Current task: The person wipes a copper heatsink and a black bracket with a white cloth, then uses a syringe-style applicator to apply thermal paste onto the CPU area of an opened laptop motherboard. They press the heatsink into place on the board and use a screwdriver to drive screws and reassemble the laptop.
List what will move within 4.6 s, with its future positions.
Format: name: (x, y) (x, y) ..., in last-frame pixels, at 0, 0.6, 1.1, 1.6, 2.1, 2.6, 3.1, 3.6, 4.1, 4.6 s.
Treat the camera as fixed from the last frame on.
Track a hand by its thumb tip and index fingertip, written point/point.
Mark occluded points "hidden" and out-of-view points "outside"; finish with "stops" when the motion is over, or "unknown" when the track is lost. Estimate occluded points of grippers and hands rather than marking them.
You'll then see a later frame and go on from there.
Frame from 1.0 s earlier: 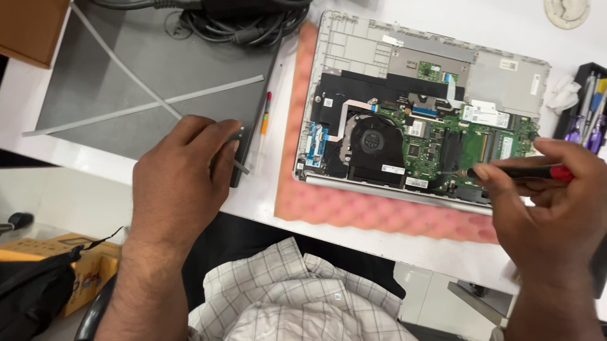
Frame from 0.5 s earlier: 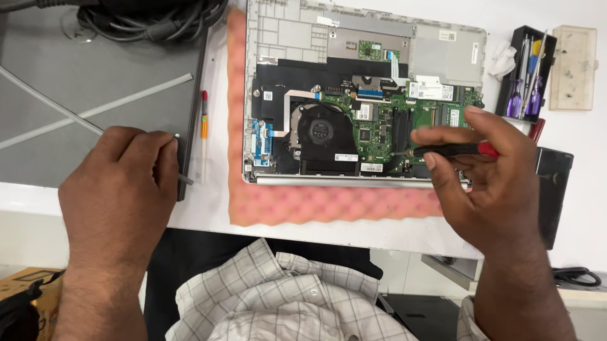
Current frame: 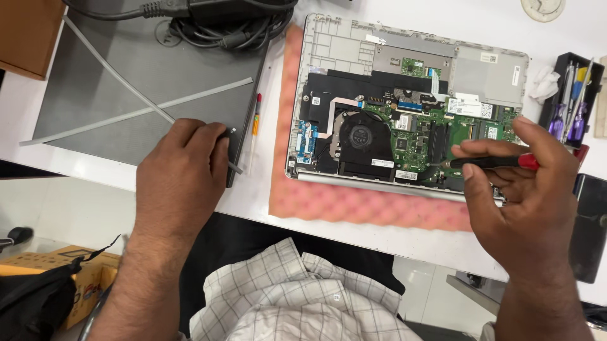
black screwdriver with red cap: (488, 162) (566, 211) (488, 289) (478, 282) (479, 283) (579, 193) (508, 128) (495, 115) (502, 107) (509, 102)
tiny silver screw: hidden hidden hidden (360, 234) (367, 235) (402, 178) (435, 126) hidden hidden hidden
left hand: (225, 141)/(221, 132) (231, 154)/(225, 148) (335, 234)/(343, 228) (346, 233)/(354, 228) (347, 235)/(357, 228) (251, 189)/(247, 179) (158, 149)/(155, 153) (163, 142)/(154, 146) (187, 140)/(176, 130) (207, 134)/(197, 116)
right hand: (471, 170)/(523, 131) (554, 210)/(559, 198) (466, 279)/(576, 274) (455, 277)/(540, 264) (454, 282)/(533, 257) (528, 193)/outside (490, 128)/(559, 98) (469, 115)/(533, 69) (474, 113)/(530, 60) (482, 111)/(542, 59)

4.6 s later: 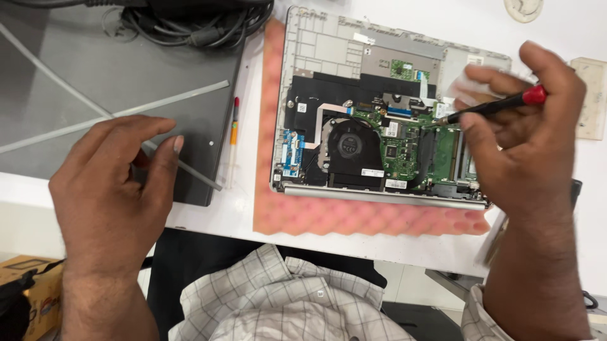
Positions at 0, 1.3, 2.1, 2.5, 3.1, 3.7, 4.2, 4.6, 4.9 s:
black screwdriver with red cap: (491, 107) (472, 116) (482, 294) (471, 290) (488, 285) (494, 196) (485, 188) (485, 178) (482, 179)
tiny silver screw: (211, 143) hidden (371, 229) (371, 226) (380, 218) (431, 182) (430, 180) hidden hidden
left hand: (179, 142)/(166, 123) (196, 148)/(193, 139) (351, 221)/(360, 225) (357, 222)/(366, 227) (345, 214)/(359, 206) (180, 174)/(188, 155) (168, 169)/(178, 157) (156, 172)/(168, 162) (152, 169)/(166, 160)
right hand: (464, 114)/(525, 66) (446, 129)/(499, 86) (471, 283)/(468, 259) (453, 290)/(455, 263) (468, 272)/(478, 252) (471, 193)/(541, 171) (460, 186)/(519, 160) (458, 182)/(514, 145) (453, 182)/(507, 147)

